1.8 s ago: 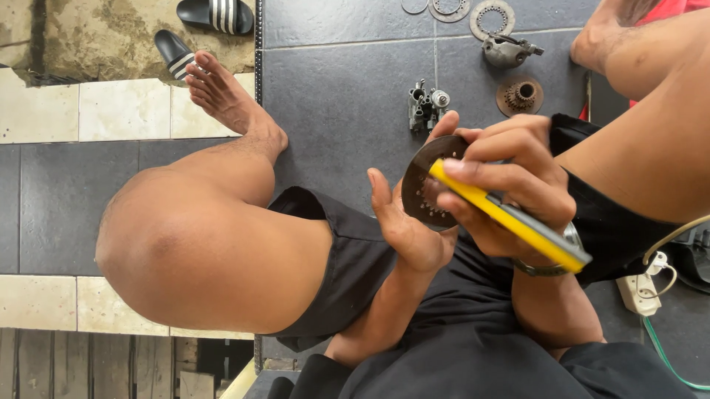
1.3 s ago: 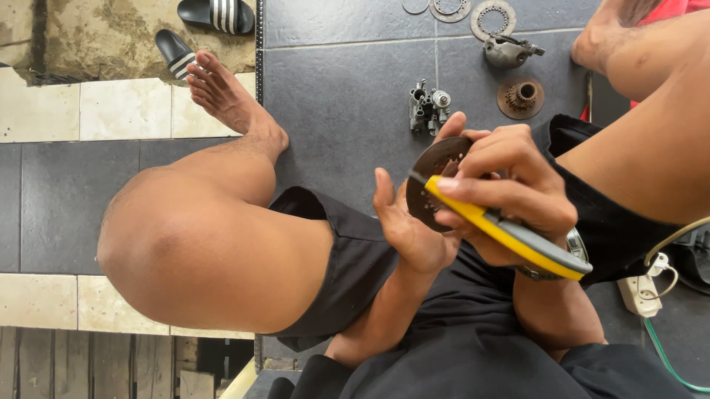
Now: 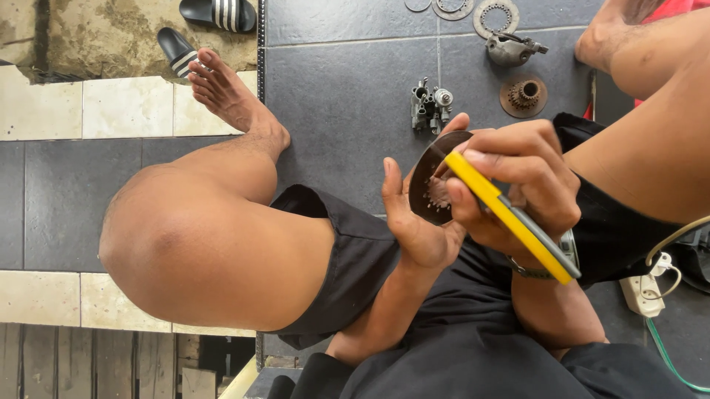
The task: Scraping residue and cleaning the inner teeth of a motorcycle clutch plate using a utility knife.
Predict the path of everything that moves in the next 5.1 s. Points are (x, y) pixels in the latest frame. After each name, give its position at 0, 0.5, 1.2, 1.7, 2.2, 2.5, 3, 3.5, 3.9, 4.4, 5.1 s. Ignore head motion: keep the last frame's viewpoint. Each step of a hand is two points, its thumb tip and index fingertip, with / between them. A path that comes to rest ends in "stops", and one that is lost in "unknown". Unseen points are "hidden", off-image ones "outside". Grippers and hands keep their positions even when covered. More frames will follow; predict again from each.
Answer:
yellow utility knife: (511, 216) (509, 235) (516, 219) (531, 213) (530, 202) (524, 207) (533, 219) (537, 201) (537, 207) (533, 207) (532, 198)
left hand: (388, 162)/(459, 122) (384, 163)/(458, 118) (401, 163)/(458, 116) (407, 179)/(459, 122) (400, 162)/(466, 126) (400, 162)/(463, 126) (401, 163)/(468, 125) (412, 166)/(468, 137) (425, 173)/(469, 128) (411, 162)/(465, 143) (410, 162)/(463, 156)
right hand: (445, 178)/(473, 168) (433, 232)/(443, 203) (444, 194)/(468, 172) (465, 191)/(487, 168) (465, 173)/(490, 148) (461, 182)/(485, 156) (465, 202)/(483, 178) (473, 168)/(498, 144) (469, 192)/(488, 162) (465, 188)/(487, 158) (472, 169)/(498, 138)

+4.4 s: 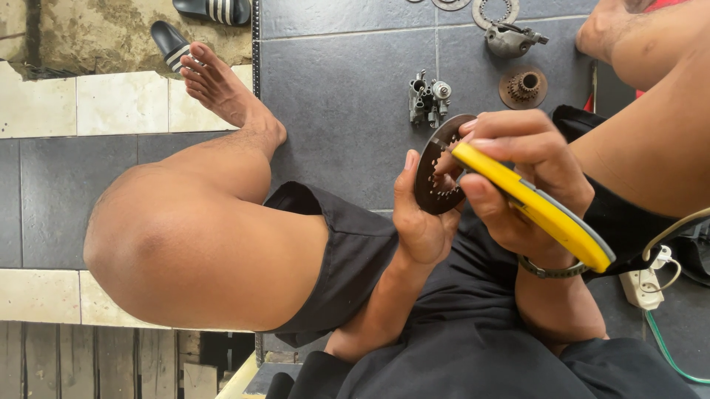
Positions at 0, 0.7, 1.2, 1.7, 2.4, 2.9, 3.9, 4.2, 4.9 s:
yellow utility knife: (534, 202) (533, 192) (546, 190) (534, 198) (542, 190) (535, 197) (536, 203) (552, 193) (551, 189)
left hand: (409, 156)/(464, 136) (408, 156)/(462, 149) (441, 160)/(469, 135) (409, 157)/(468, 136) (404, 158)/(464, 151) (403, 163)/(452, 145) (404, 160)/(453, 128) (407, 157)/(472, 139) (408, 158)/(477, 133)
right hand: (463, 183)/(486, 152) (471, 163)/(498, 130) (485, 166)/(504, 134) (467, 167)/(490, 141) (484, 163)/(514, 128) (470, 190)/(484, 148) (468, 190)/(490, 154) (492, 164)/(519, 132) (494, 156)/(517, 129)

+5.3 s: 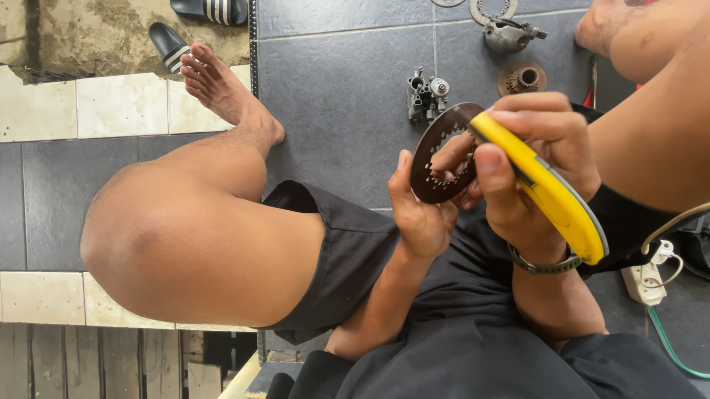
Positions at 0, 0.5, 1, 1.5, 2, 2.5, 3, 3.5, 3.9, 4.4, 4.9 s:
yellow utility knife: (541, 182) (545, 186) (546, 186) (595, 183) (567, 179) (558, 193) (574, 200) (550, 210) (563, 192) (540, 202) (527, 206)
left hand: (399, 154)/(466, 150) (409, 152)/(471, 127) (397, 147)/(469, 124) (385, 148)/(490, 110) (392, 159)/(464, 133) (397, 161)/(464, 132) (412, 176)/(482, 115) (405, 169)/(476, 124) (381, 151)/(467, 124) (403, 152)/(476, 103) (387, 147)/(474, 106)
right hand: (485, 148)/(506, 124) (491, 153)/(515, 128) (480, 164)/(494, 135) (555, 137)/(582, 113) (491, 152)/(514, 121) (486, 158)/(518, 133) (521, 149)/(560, 133) (493, 155)/(528, 153) (499, 165)/(529, 131) (467, 169)/(490, 140) (458, 170)/(486, 146)

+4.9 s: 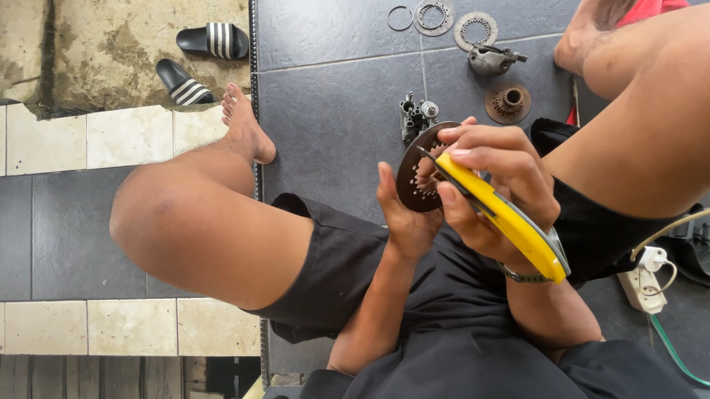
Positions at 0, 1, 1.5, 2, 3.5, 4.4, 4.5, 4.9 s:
yellow utility knife: (503, 213) (511, 204) (506, 201) (499, 213) (524, 187) (517, 190) stops
left hand: (378, 166)/(455, 127) (388, 165)/(448, 143) (381, 168)/(453, 123) (386, 169)/(448, 138) (396, 152)/(459, 117) (388, 162)/(465, 138) (383, 161)/(465, 118) (395, 157)/(472, 130)
right hand: (441, 184)/(462, 161) (448, 185)/(468, 151) (448, 176)/(471, 143) (433, 197)/(444, 166) (466, 162)/(481, 128) (463, 161)/(485, 124) (456, 159)/(474, 131) (451, 169)/(461, 138)

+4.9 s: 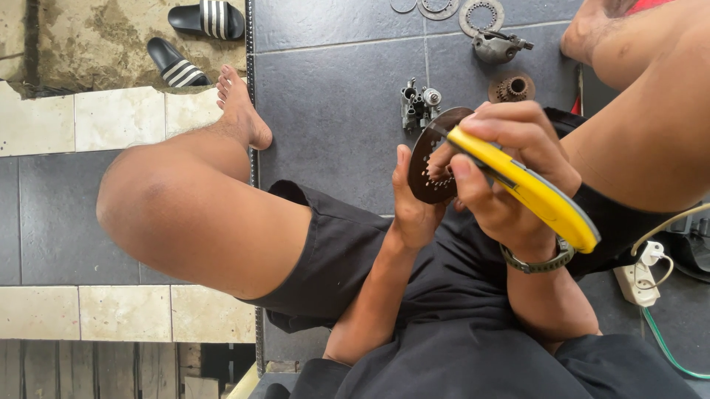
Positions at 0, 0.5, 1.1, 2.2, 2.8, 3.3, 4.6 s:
yellow utility knife: (525, 185) (520, 191) (513, 193) (507, 179) (514, 175) (518, 177) (518, 185)
left hand: (399, 148)/(479, 121) (399, 147)/(473, 123) (397, 148)/(476, 121) (386, 151)/(475, 115) (391, 152)/(472, 120) (394, 154)/(473, 126) (392, 163)/(454, 151)
right hand: (458, 161)/(470, 129) (456, 164)/(467, 137) (448, 169)/(460, 137) (441, 158)/(461, 135) (452, 154)/(468, 132) (455, 156)/(471, 135) (452, 169)/(469, 146)

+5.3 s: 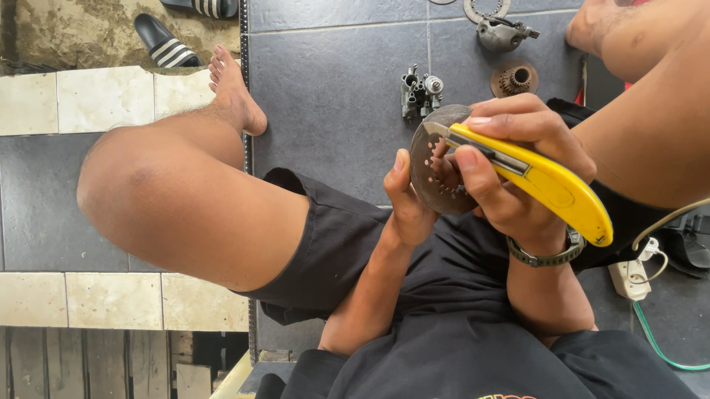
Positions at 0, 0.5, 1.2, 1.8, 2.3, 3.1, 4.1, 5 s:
yellow utility knife: (531, 176) (532, 178) (529, 184) (527, 186) (524, 189) (521, 195) (515, 201) (520, 195)
left hand: (395, 153)/(469, 135) (398, 153)/(466, 170) (396, 156)/(444, 166) (397, 154)/(463, 144) (396, 157)/(460, 141) (396, 158)/(454, 142) (394, 161)/(449, 144) (395, 159)/(455, 146)
right hand: (466, 153)/(483, 128) (465, 154)/(484, 130) (460, 157)/(484, 139) (459, 157)/(484, 140) (457, 158)/(483, 148) (453, 169)/(475, 153) (446, 179)/(469, 161) (450, 170)/(474, 155)

